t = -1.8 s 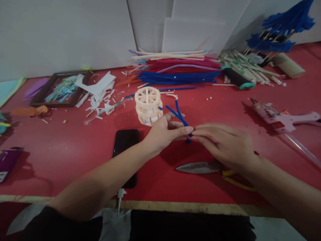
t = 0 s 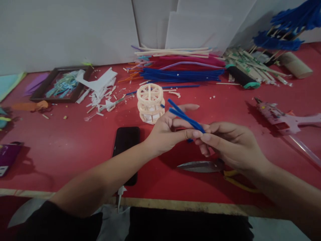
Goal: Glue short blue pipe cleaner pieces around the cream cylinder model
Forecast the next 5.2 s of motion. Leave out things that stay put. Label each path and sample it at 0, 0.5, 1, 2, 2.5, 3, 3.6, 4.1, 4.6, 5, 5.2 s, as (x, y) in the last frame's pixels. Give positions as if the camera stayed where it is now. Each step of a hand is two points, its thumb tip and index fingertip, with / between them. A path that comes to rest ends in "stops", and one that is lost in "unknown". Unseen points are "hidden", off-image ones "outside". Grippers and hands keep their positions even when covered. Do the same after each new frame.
folded blue pipe cleaner: (187, 118) (187, 115) (188, 116) (189, 129) (191, 123) (196, 116) (187, 127) (191, 116) (182, 109) (188, 112) (195, 122)
left hand: (208, 135)/(198, 110) (206, 133)/(197, 109) (208, 138)/(197, 119) (212, 148)/(209, 137) (206, 128)/(201, 125) (213, 139)/(206, 131) (213, 148)/(207, 142) (211, 138)/(200, 140) (205, 126)/(191, 129) (204, 133)/(180, 123) (210, 144)/(183, 131)
right hand: (200, 136)/(203, 140) (199, 137)/(199, 139) (203, 135)/(202, 141) (204, 146)/(209, 158) (204, 139)/(209, 153) (204, 134)/(206, 143) (202, 144)/(208, 156) (200, 141)/(202, 141) (206, 138)/(208, 138) (221, 129)/(214, 128) (210, 132)/(191, 131)

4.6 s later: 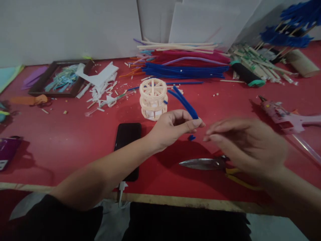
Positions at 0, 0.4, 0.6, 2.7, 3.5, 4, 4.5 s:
folded blue pipe cleaner: (187, 104) (192, 108) (199, 119) (206, 121) (208, 124) stops
scissors with yellow and red handles: (221, 164) (221, 164) (221, 164) hidden hidden hidden (264, 160)
left hand: (210, 122)/(194, 125) (208, 130)/(183, 120) (215, 141)/(186, 127) (201, 143)/(216, 140) (202, 145)/(220, 145) (199, 140)/(219, 141) (198, 142)/(217, 141)
right hand: (210, 135)/(212, 135) (226, 126)/(220, 125) (214, 129)/(195, 128) unknown

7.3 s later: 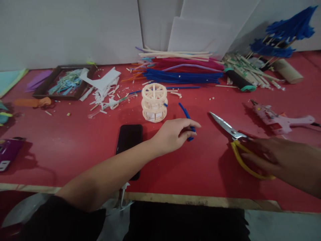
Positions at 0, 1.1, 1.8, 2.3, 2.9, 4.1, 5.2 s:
folded blue pipe cleaner: (187, 115) (201, 87) stops
scissors with yellow and red handles: (237, 137) (244, 135) stops
cream cylinder model: (154, 102) (154, 102) (154, 102) (151, 100) (173, 103) stops
pink hot glue gun: (277, 120) (277, 120) (308, 104) outside (318, 77) (284, 95) hidden
large white foam scrap: (103, 81) (103, 81) (103, 81) (103, 81) (103, 81) (107, 58) (186, 103)
left hand: (191, 133)/(199, 129) (193, 137)/(190, 137) (166, 113)/(127, 84) (161, 109)/(139, 91) (141, 98)/(146, 91) (112, 70)/(110, 59) (184, 117)/(187, 106)
right hand: (242, 149)/(255, 156) (247, 77)/(246, 71) (286, 116)/(294, 108) (275, 110)/(271, 102) (262, 107)/(263, 100) (244, 117)/(247, 118) unknown

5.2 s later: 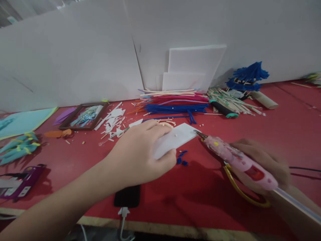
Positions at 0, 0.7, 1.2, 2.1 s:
pink hot glue gun: hidden (236, 169) (275, 143) hidden
large white foam scrap: (172, 139) (177, 136) (167, 127) (123, 122)
left hand: (171, 150)/(175, 140) (173, 145)/(169, 137) (159, 136)/(160, 123) (187, 148)/(190, 145)

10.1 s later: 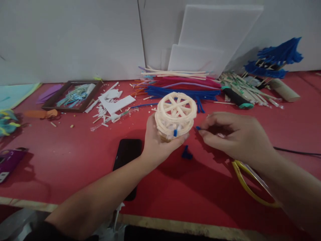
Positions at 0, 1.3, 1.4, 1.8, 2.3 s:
cream cylinder model: (176, 116) (179, 117) (181, 118) (183, 119) (185, 121)
short blue pipe cleaner piece: (198, 128) (192, 129) (194, 131) (196, 133) (197, 135)
left hand: (190, 136)/(167, 115) (193, 139)/(174, 115) (193, 140)/(173, 115) (191, 143)/(172, 116) (193, 146)/(173, 116)

